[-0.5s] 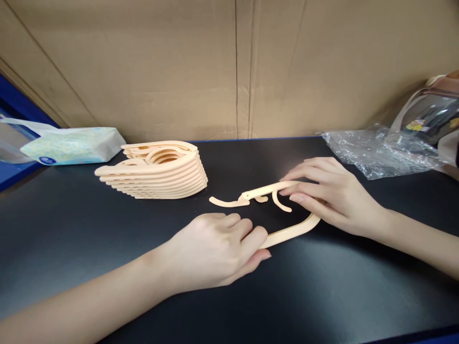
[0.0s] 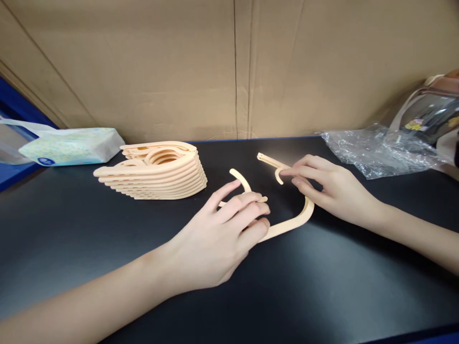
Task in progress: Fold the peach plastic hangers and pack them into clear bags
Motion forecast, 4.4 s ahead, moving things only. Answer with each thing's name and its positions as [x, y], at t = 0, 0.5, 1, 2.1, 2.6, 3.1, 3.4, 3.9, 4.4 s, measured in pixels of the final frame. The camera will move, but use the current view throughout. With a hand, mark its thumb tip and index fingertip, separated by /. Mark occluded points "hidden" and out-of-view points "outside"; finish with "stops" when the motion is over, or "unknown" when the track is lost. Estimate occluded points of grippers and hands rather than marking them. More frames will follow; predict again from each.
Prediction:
peach folding hanger: [290, 205] [294, 203] [291, 204] [279, 216] [250, 229] [238, 218] [235, 216] [235, 211] [238, 211]
small peach hanger clip: [245, 188] [258, 194] [268, 209] hidden hidden [272, 183] [269, 186] [279, 183] [287, 179]
left hand: [247, 232]/[262, 228] [240, 218]/[256, 222] [257, 242]/[265, 235] [250, 215]/[239, 226] [242, 221]/[248, 200] [240, 207]/[244, 209] [233, 206]/[243, 206] [230, 205]/[242, 195] [258, 240]/[253, 239]
right hand: [297, 180]/[281, 176] [298, 177]/[286, 171] [292, 182]/[290, 181] [286, 215]/[288, 212] [285, 259]/[256, 208] [293, 195]/[279, 183] [284, 224]/[265, 210] [301, 184]/[280, 189] [300, 188]/[288, 193]

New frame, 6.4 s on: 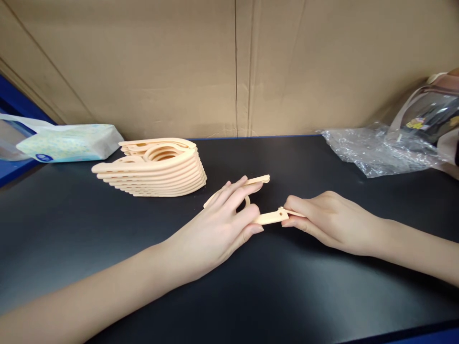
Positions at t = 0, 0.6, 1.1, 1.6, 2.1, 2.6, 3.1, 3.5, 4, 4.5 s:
peach folding hanger: [244, 203] [246, 204] [245, 204] [246, 206] [246, 207] [247, 209] [249, 209] [242, 221] [244, 225] [247, 226]
small peach hanger clip: [291, 212] [291, 214] [292, 217] [298, 221] [298, 223] [299, 225] [300, 225] [298, 232] [269, 223] [273, 240]
left hand: [258, 226]/[252, 230] [259, 228]/[252, 231] [260, 228]/[251, 233] [260, 230]/[251, 235] [259, 231]/[250, 235] [260, 231]/[252, 236] [261, 233]/[251, 228] [238, 211]/[248, 201] stops
right hand: [284, 220]/[302, 225] [287, 220]/[302, 222] [287, 221]/[303, 222] [281, 227]/[305, 222] [281, 225]/[306, 224] [282, 225]/[307, 227] [285, 228]/[306, 227] [295, 238]/[296, 245] [290, 257]/[282, 251] [293, 259]/[275, 269]

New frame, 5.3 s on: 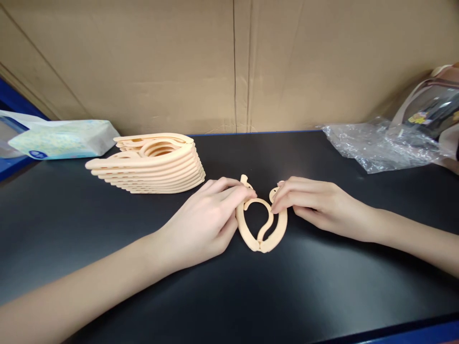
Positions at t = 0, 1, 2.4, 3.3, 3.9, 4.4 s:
peach folding hanger: [260, 216] [276, 223] [262, 205] [261, 204] [260, 205] [204, 155]
left hand: [239, 208]/[256, 202] [261, 238]/[263, 212] [262, 233]/[255, 182] [264, 241]/[258, 178] [258, 230]/[256, 180] [208, 185]/[214, 114]
right hand: [291, 204]/[275, 216] [278, 208]/[270, 198] [283, 201]/[294, 212] [282, 199]/[293, 213] [280, 201]/[288, 214] [286, 193]/[271, 181]

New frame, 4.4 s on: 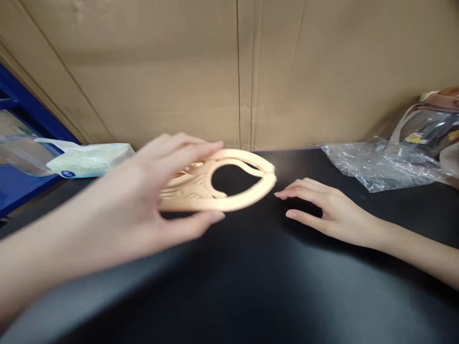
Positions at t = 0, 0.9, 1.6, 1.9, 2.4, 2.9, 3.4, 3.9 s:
peach folding hanger: [215, 182] [160, 167] stops
clear plastic bag: [374, 167] [374, 167] [374, 167] [374, 167] [374, 167] [374, 167] [379, 163] [334, 173]
left hand: [219, 209]/[224, 149] [165, 182]/[164, 150] [189, 182]/[190, 133] [258, 238]/[254, 201] [254, 237]/[253, 204] [253, 236]/[252, 203] unknown
right hand: [289, 213]/[274, 200] [285, 230]/[268, 198] [286, 230]/[268, 199] unknown

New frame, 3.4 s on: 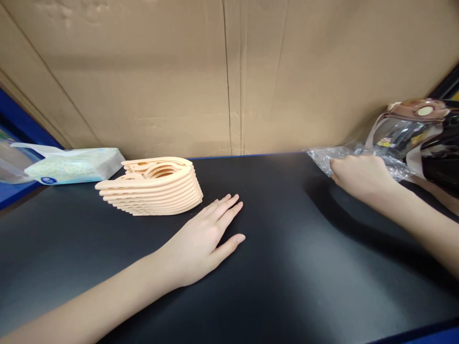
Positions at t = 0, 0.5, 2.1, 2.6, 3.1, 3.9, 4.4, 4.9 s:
clear plastic bag: [355, 165] [313, 175] [300, 229] [296, 229] [298, 229] [301, 232] [298, 230] [299, 235]
right hand: [337, 168]/[340, 175] [314, 188]/[302, 182] [306, 290]/[292, 292] [286, 325]/[266, 294] [289, 335]/[265, 319] [282, 340]/[263, 320] outside/[257, 316] outside/[262, 331]

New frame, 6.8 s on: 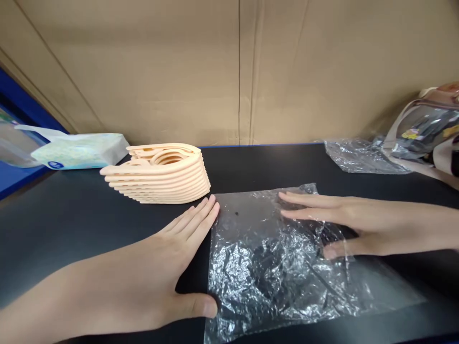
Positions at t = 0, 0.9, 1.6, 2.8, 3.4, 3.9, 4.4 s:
peach folding hanger: [156, 159] [156, 158] [161, 150] [271, 230] [269, 226] [279, 230] [327, 183]
clear plastic bag: [290, 258] [281, 253] stops
left hand: [214, 296]/[221, 207] [168, 180]/[157, 135] [181, 182]/[153, 121] [261, 275]/[254, 186] [249, 246]/[254, 190] [264, 259]/[259, 192] [243, 243]/[247, 186]
right hand: [325, 255]/[282, 214] [317, 233]/[289, 209] [320, 187]/[319, 189] [299, 224]/[305, 238] [300, 228]/[295, 224] [296, 263]/[279, 196] [338, 198]/[319, 152]

